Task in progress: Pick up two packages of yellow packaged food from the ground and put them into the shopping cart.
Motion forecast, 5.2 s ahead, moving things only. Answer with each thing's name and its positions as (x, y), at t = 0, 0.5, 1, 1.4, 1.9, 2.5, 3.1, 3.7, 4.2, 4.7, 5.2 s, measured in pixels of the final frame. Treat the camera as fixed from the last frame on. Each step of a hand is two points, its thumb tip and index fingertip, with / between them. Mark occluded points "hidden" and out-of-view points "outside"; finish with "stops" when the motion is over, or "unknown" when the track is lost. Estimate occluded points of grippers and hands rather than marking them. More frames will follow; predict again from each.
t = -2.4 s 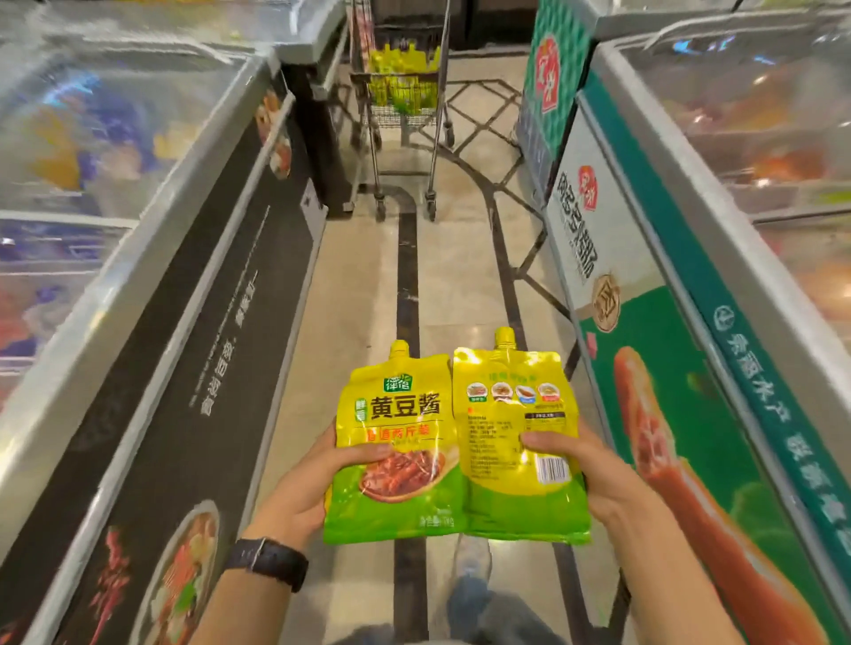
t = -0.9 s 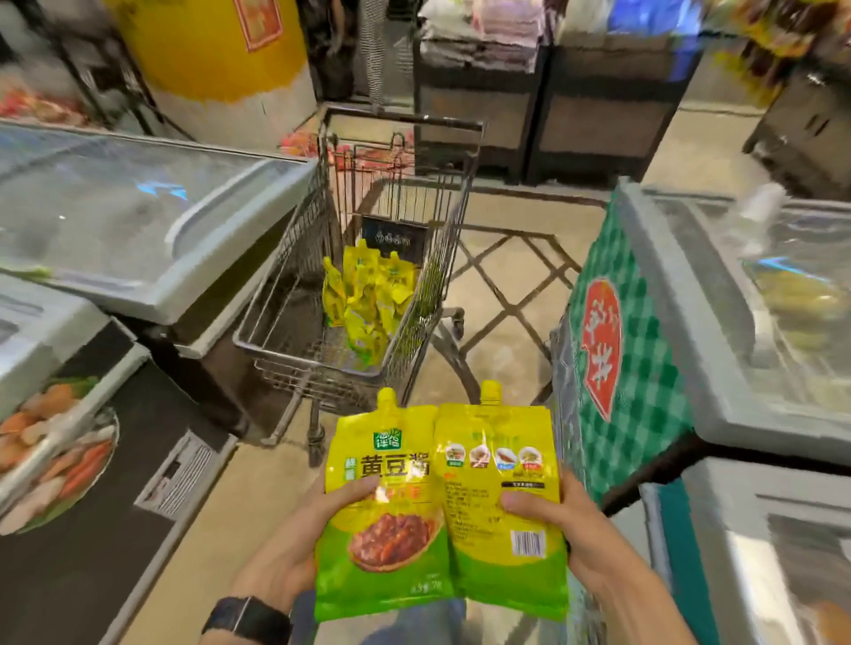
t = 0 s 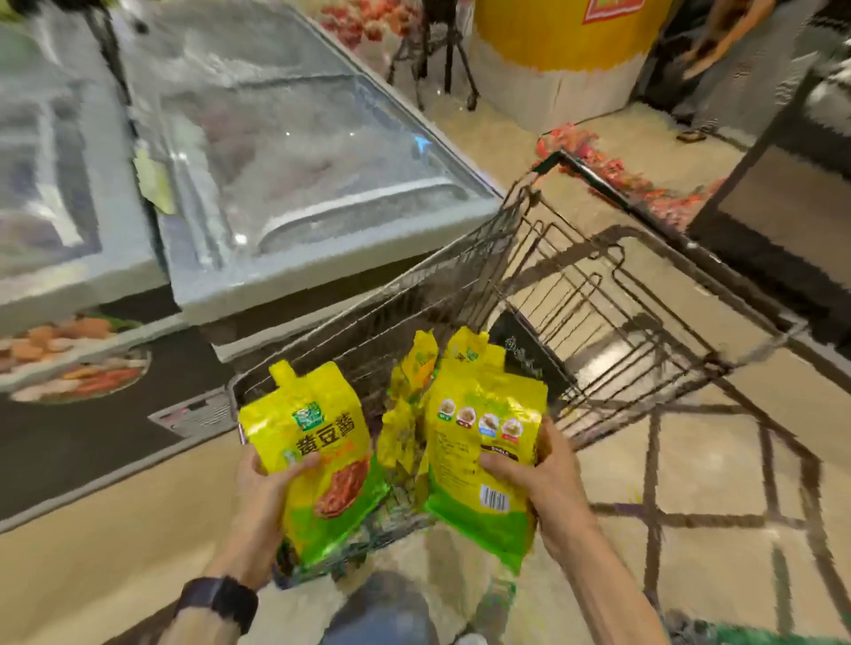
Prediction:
yellow soybean paste pouch: (319, 463) (341, 410) (347, 424) (365, 423) (381, 436) hidden hidden hidden hidden hidden hidden
yellow soybean paste pouch: (481, 459) (371, 347) (361, 389) (360, 381) (382, 383) hidden hidden hidden hidden hidden hidden
left hand: (328, 458)/(301, 430) (350, 413)/(315, 412) (346, 447)/(333, 442) (386, 443)/(355, 433) (249, 475)/(177, 482) unknown
right hand: (478, 468)/(503, 420) (380, 363)/(390, 337) (372, 403)/(370, 386) (372, 398)/(364, 376) (295, 409)/(249, 367) unknown

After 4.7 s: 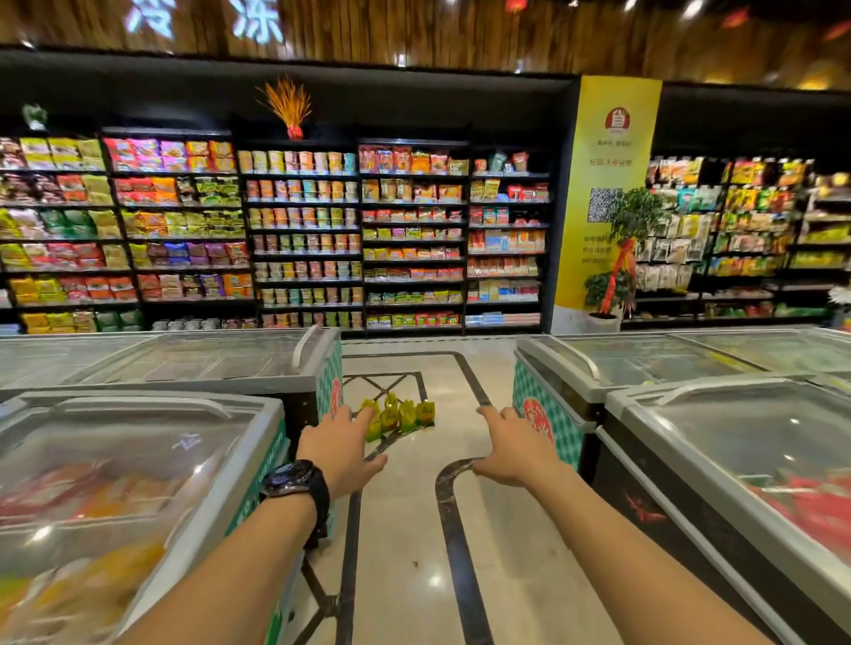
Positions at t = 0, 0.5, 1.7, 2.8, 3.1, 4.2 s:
yellow soybean paste pouch: hidden hidden (407, 419) (407, 419) (407, 419) (424, 360)
yellow soybean paste pouch: hidden hidden (427, 413) (427, 413) (427, 413) (443, 367)
left hand: (390, 451)/(374, 407) (418, 343)/(409, 322) (417, 306)/(412, 300) (412, 403)/(402, 406) (410, 419)/(402, 415) (425, 354)/(424, 363)
right hand: (469, 465)/(478, 407) (473, 353)/(478, 325) (443, 309)/(446, 300) (435, 396)/(437, 393) (427, 408)/(426, 403) (442, 357)/(441, 366)

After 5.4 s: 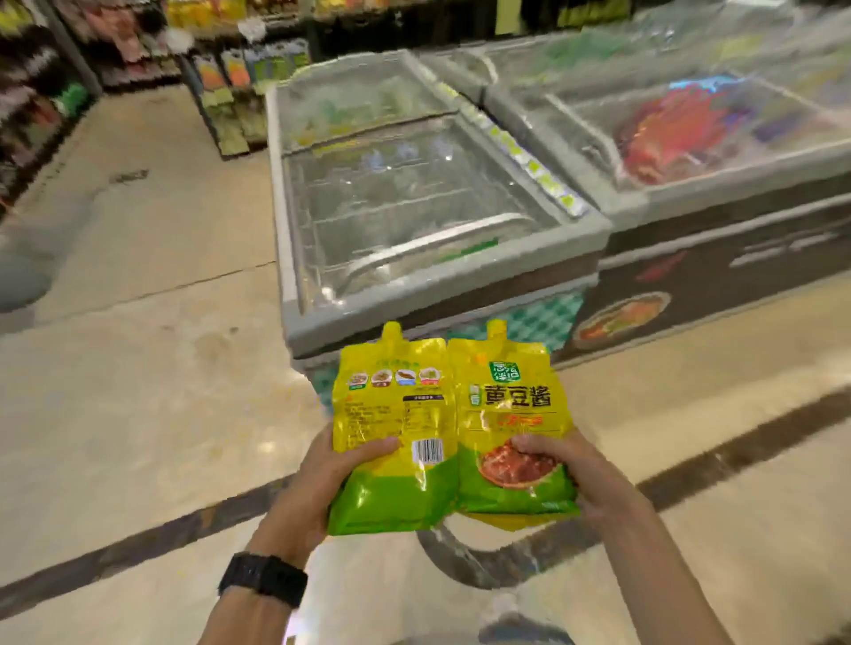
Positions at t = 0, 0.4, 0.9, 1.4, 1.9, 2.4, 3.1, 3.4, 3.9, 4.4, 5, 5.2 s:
yellow soybean paste pouch: (394, 434) (710, 390) outside outside outside outside outside outside outside outside outside outside
yellow soybean paste pouch: (512, 426) outside outside outside outside outside outside outside outside outside outside outside
left hand: (399, 449)/(390, 417) (735, 393)/(698, 371) outside outside outside outside outside outside outside outside outside outside
right hand: (511, 456)/(496, 421) outside/(830, 444) outside outside outside outside outside outside outside outside outside outside

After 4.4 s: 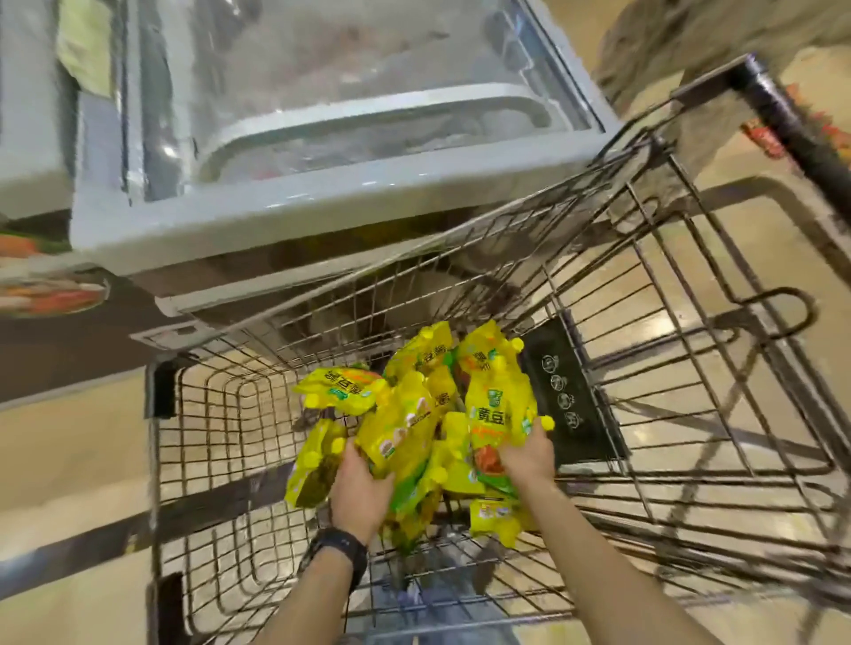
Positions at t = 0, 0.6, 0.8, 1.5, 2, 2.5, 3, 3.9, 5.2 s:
yellow soybean paste pouch: (400, 442) (386, 476) (386, 476) hidden hidden hidden hidden hidden hidden
yellow soybean paste pouch: (500, 426) (530, 540) (530, 540) hidden hidden hidden hidden hidden hidden
left hand: (399, 474)/(369, 443) (242, 443)/(161, 388) (47, 520)/outside unknown
right hand: (487, 445)/(516, 426) (363, 359)/(389, 266) (193, 380)/(171, 243) unknown

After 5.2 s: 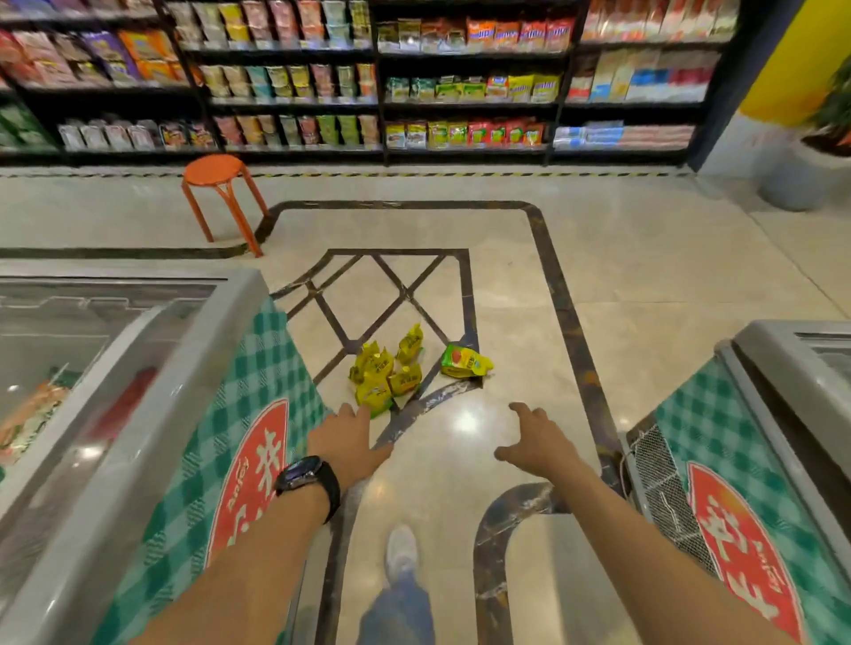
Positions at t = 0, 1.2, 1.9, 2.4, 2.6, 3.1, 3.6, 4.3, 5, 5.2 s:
yellow soybean paste pouch: (410, 346) (410, 346) (418, 344) (441, 328) (450, 311) (446, 256) (496, 226) (693, 563) outside hidden
yellow soybean paste pouch: (465, 362) (465, 362) (466, 361) (474, 314) (485, 300) (491, 250) (528, 253) outside hidden hidden
left hand: (393, 440)/(368, 406) (418, 345)/(401, 335) (423, 341)/(416, 333) (441, 313)/(443, 315) (453, 293)/(452, 305) (443, 237)/(450, 242) (485, 198)/(507, 218) (688, 520)/(715, 585) outside unknown
right hand: (492, 450)/(510, 404) (454, 349)/(461, 365) (457, 359)/(464, 366) (477, 310)/(474, 315) (486, 292)/(483, 305) (485, 241)/(489, 262) (511, 240)/(531, 262) outside unknown

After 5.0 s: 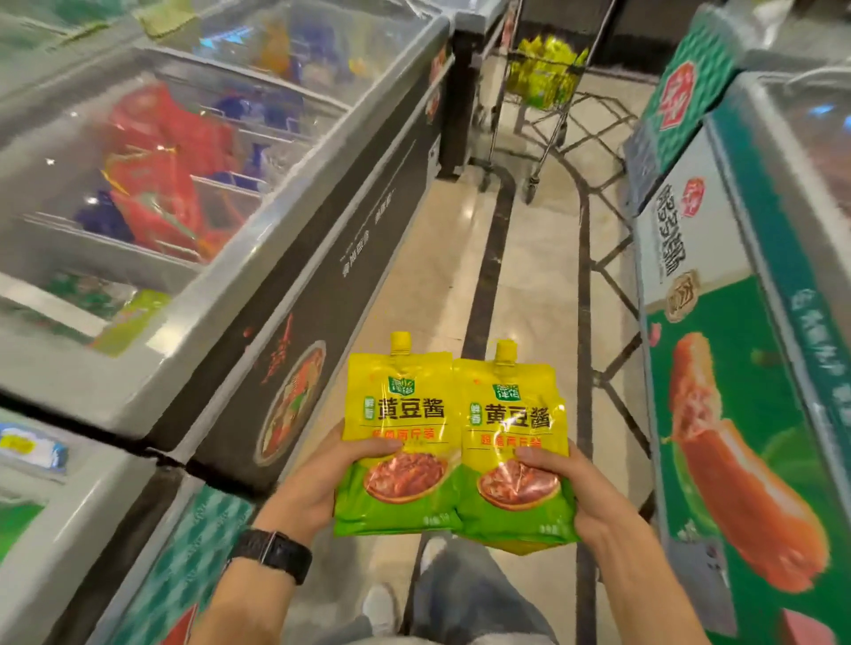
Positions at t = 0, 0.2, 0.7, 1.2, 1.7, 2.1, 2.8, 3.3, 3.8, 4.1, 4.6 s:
yellow soybean paste pouch: (400, 443) (443, 336) (513, 159) (576, 69) (629, 29) outside outside (588, 8) (571, 51) (575, 42) (591, 23)
yellow soybean paste pouch: (513, 452) (534, 354) (570, 182) (618, 97) (660, 52) (660, 34) outside outside (547, 39) (549, 30) (570, 6)
left hand: (402, 451)/(403, 419) (446, 352)/(441, 342) (507, 179)/(497, 187) (573, 84)/(564, 104) (623, 46)/(610, 67) (636, 11)/(627, 33) outside/(596, 6) (582, 30)/(566, 34) (569, 67)/(565, 67) (572, 61)/(565, 60) (570, 7)/(561, 9)
right hand: (522, 481)/(502, 434) (539, 371)/(523, 356) (571, 180)/(558, 199) (624, 87)/(612, 116) (668, 44)/(649, 74) (662, 26)/(654, 50) outside outside (546, 43)/(543, 43) (547, 40)/(540, 34) (553, 1)/outside

